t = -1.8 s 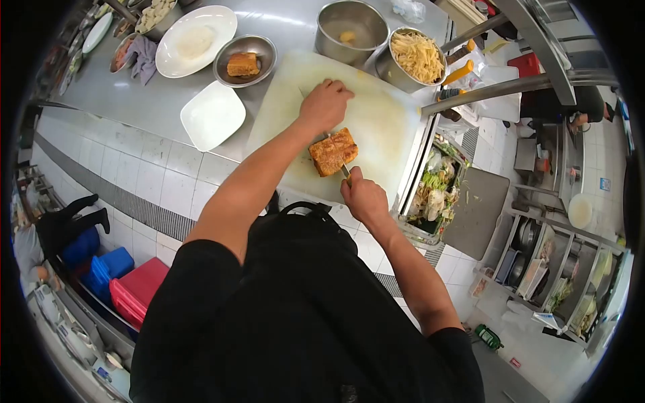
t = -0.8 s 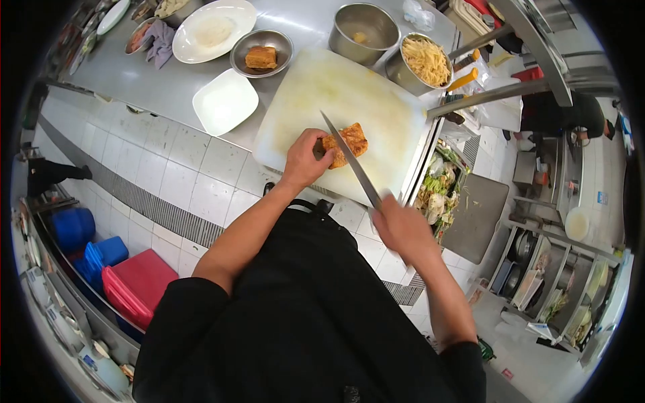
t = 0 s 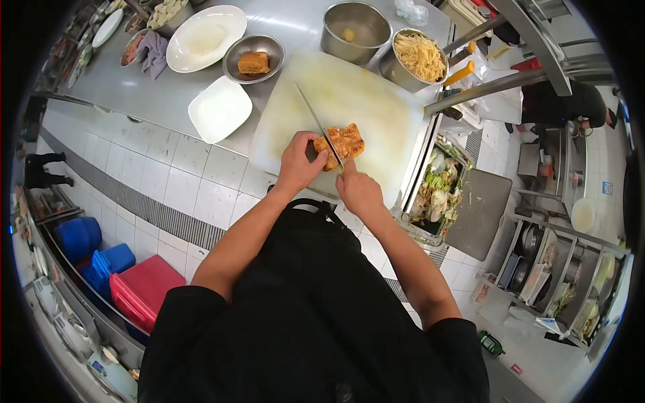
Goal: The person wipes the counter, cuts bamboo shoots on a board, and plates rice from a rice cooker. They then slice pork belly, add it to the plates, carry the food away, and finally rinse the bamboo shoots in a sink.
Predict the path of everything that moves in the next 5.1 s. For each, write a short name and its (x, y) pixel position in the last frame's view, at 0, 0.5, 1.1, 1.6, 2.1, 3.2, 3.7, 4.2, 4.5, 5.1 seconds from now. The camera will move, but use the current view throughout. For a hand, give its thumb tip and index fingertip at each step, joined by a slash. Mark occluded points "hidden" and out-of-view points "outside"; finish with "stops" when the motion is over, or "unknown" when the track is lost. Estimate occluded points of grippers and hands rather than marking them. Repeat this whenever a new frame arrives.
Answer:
long knife with yellow handle: (331, 144) (388, 192) (353, 141) (359, 164) (338, 172) (342, 126) (318, 140) (332, 133) (366, 141) (375, 147)
large block of roast pork belly: (340, 146) (345, 141) (347, 140) (343, 145) (339, 146) (341, 138) (341, 138) (346, 136) (348, 135) (348, 149)
left hand: (323, 150)/(316, 135) (345, 137)/(339, 124) (345, 138)/(339, 126) (343, 141)/(335, 122) (314, 169)/(299, 144) (313, 154)/(312, 142) (312, 156)/(307, 142) (316, 159)/(311, 135) (330, 156)/(332, 119) (341, 148)/(353, 137)
right hand: (341, 175)/(352, 170) (402, 220)/(412, 214) (372, 179)/(381, 173) (369, 193)/(378, 191) (349, 207)/(358, 197) (333, 162)/(345, 151) (322, 168)/(332, 160) (337, 168)/(346, 163) (362, 173)/(370, 170) (370, 177)/(378, 173)

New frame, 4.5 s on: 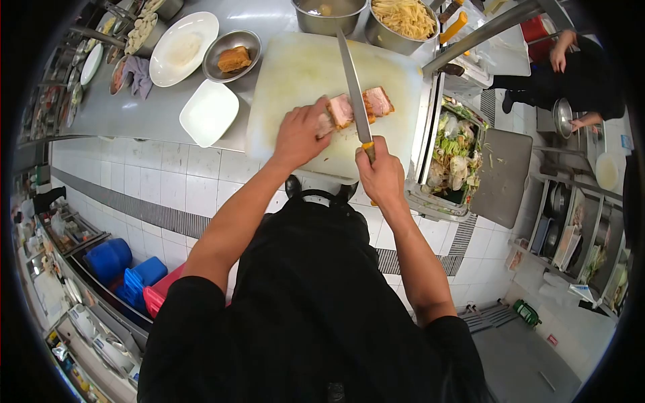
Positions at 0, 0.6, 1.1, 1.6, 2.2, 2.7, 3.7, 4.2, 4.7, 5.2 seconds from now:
long knife with yellow handle: (360, 113) (372, 118) (346, 117) (331, 125) (386, 122) (405, 127) (361, 124) (359, 122) (407, 134) (422, 164)
large block of roast pork belly: (344, 111) (347, 125) (343, 131) (345, 132) (353, 126) (373, 109) (349, 139) (350, 140) (358, 141) (358, 141)
left hand: (327, 136)/(320, 97) (335, 126)/(346, 111) (323, 132)/(323, 125) (324, 133)/(324, 131) (334, 139)/(355, 133) (357, 104)/(376, 90) (339, 150)/(333, 140) (339, 148)/(334, 142) (367, 112)/(382, 102) (375, 113)/(373, 92)
right hand: (361, 148)/(370, 144) (372, 151)/(381, 146) (347, 154)/(358, 148) (341, 155)/(350, 150) (379, 154)/(388, 153) (401, 161)/(406, 161) (361, 161)/(371, 152) (359, 162)/(369, 160) (399, 170)/(406, 170) (414, 195)/(420, 193)

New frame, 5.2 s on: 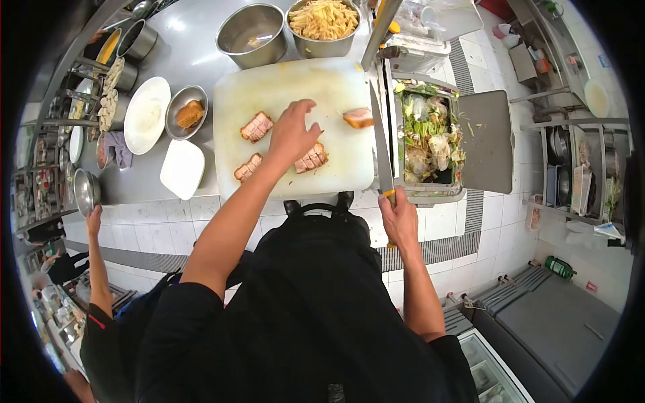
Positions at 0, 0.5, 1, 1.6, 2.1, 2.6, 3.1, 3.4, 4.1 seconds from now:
long knife with yellow handle: (383, 159) (380, 151) (391, 153) (371, 151) (373, 151) (337, 143) (326, 132) (341, 128) (395, 147)
large block of roast pork belly: (310, 158) (310, 158) (310, 158) (310, 158) (313, 119) (334, 145) (330, 145) (332, 143) (339, 149)
left hand: (319, 125)/(313, 106) (337, 157)/(334, 134) (368, 142)/(362, 120) (336, 129)/(327, 100) (313, 122)/(307, 96) (327, 158)/(319, 138) (325, 158)/(317, 145) (328, 151)/(323, 137) (346, 140)/(351, 135)
right hand: (382, 193)/(390, 189) (376, 178)/(384, 178) (387, 180)/(395, 178) (376, 178)/(386, 176) (376, 180)/(386, 173) (351, 172)/(361, 167) (343, 167)/(354, 162) (351, 162)/(360, 156) (391, 181)/(397, 176)

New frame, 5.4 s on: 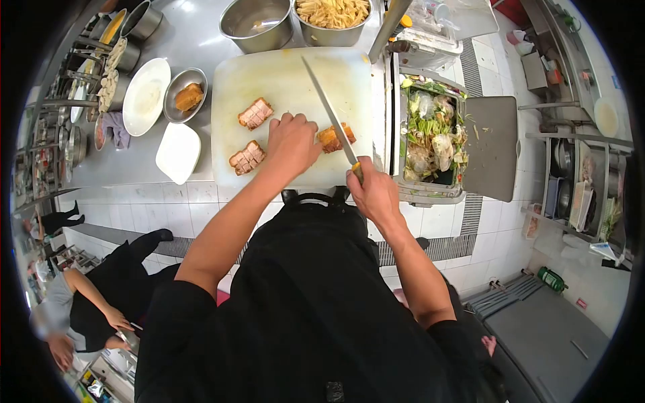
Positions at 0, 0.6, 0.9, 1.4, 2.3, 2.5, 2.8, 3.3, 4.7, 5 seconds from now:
long knife with yellow handle: (342, 135) (338, 122) (356, 129) (347, 125) (397, 104) stops
large block of roast pork belly: (335, 138) (332, 137) (341, 134) (338, 135) (339, 136) (335, 136) (290, 153) (288, 150) (239, 153) (174, 157)
left hand: (319, 141)/(315, 133) (322, 146)/(315, 130) (337, 147)/(334, 119) (334, 149)/(329, 121) (328, 146)/(327, 128) (320, 148)/(321, 128) (282, 168)/(280, 134) (282, 160)/(276, 139) (226, 156)/(224, 150) (174, 164)/(157, 146)
right hand: (353, 169)/(362, 162) (345, 160)/(357, 154) (362, 161)/(372, 154) (359, 159)/(370, 157) (354, 133)/(349, 122) (344, 140)/(336, 121) (305, 159)/(296, 133) (297, 154)/(285, 134) (235, 151)/(239, 134) (176, 161)/(170, 141)

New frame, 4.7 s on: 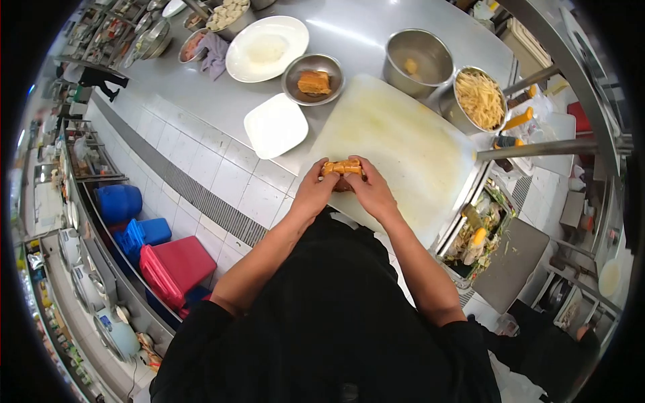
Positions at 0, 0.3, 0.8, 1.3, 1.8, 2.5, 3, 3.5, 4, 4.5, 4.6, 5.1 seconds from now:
long knife with yellow handle: (475, 225) (475, 225) (454, 224) (430, 222) (457, 217) (431, 212) (415, 233) (412, 216) (400, 195) (405, 212) (420, 204) (421, 195)
large block of roast pork belly: (343, 171) (281, 135) stops
small block of roast pork belly: (313, 83) (313, 83) (313, 83) (352, 81) (389, 159) (384, 167) (392, 173) (392, 173) (393, 175) (369, 173) (370, 173) (383, 186)
left hand: (334, 169)/(326, 158) (279, 142)/(269, 112) (293, 103)/(289, 72) (351, 90)/(346, 68) (392, 156)/(383, 139) (384, 164)/(384, 148) (392, 167)/(390, 155) (392, 165)/(389, 154) (392, 165)/(388, 154) (356, 162)/(361, 150) (359, 160)/(366, 146) (375, 174)/(383, 160)
right hand: (345, 170)/(351, 155) (285, 142)/(289, 118) (454, 194)/(467, 189) (416, 264)/(422, 260) (436, 248)/(449, 241) (419, 241)/(428, 237) (417, 267)/(427, 266) (414, 237)/(424, 236) (396, 224)/(407, 223) (405, 239)/(415, 238) (414, 233)/(424, 232) (412, 224)/(422, 218)

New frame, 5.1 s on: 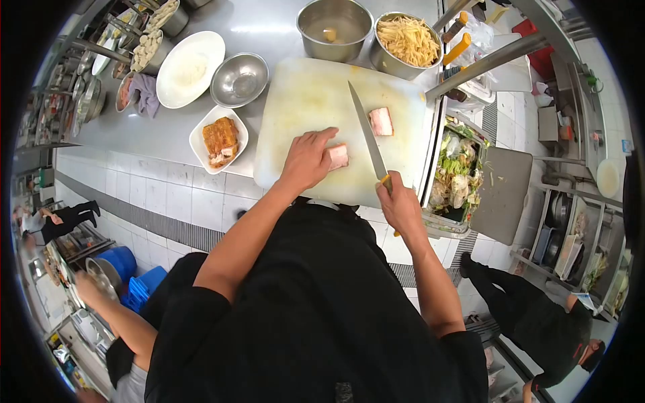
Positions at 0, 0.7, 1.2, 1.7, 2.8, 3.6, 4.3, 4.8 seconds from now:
long knife with yellow handle: (374, 151) (355, 151) (334, 148) (331, 145) (421, 186) (392, 155) (373, 153) (416, 168)
small block of roast pork belly: (336, 157) (334, 157) (337, 158) (337, 157) (380, 135) (375, 160) (378, 160) (384, 160)
left hand: (324, 148)/(326, 131) (328, 159)/(326, 161) (324, 162)/(322, 167) (322, 160)/(321, 164) (366, 126)/(372, 118) (365, 168)/(369, 153) (363, 166)/(364, 164) (371, 164)/(381, 154)
right hand: (379, 184)/(388, 175) (361, 186)/(370, 177) (343, 182)/(352, 172) (339, 180)/(349, 170) (411, 216)/(418, 213) (390, 188)/(399, 180) (381, 184)/(390, 179) (412, 199)/(420, 200)

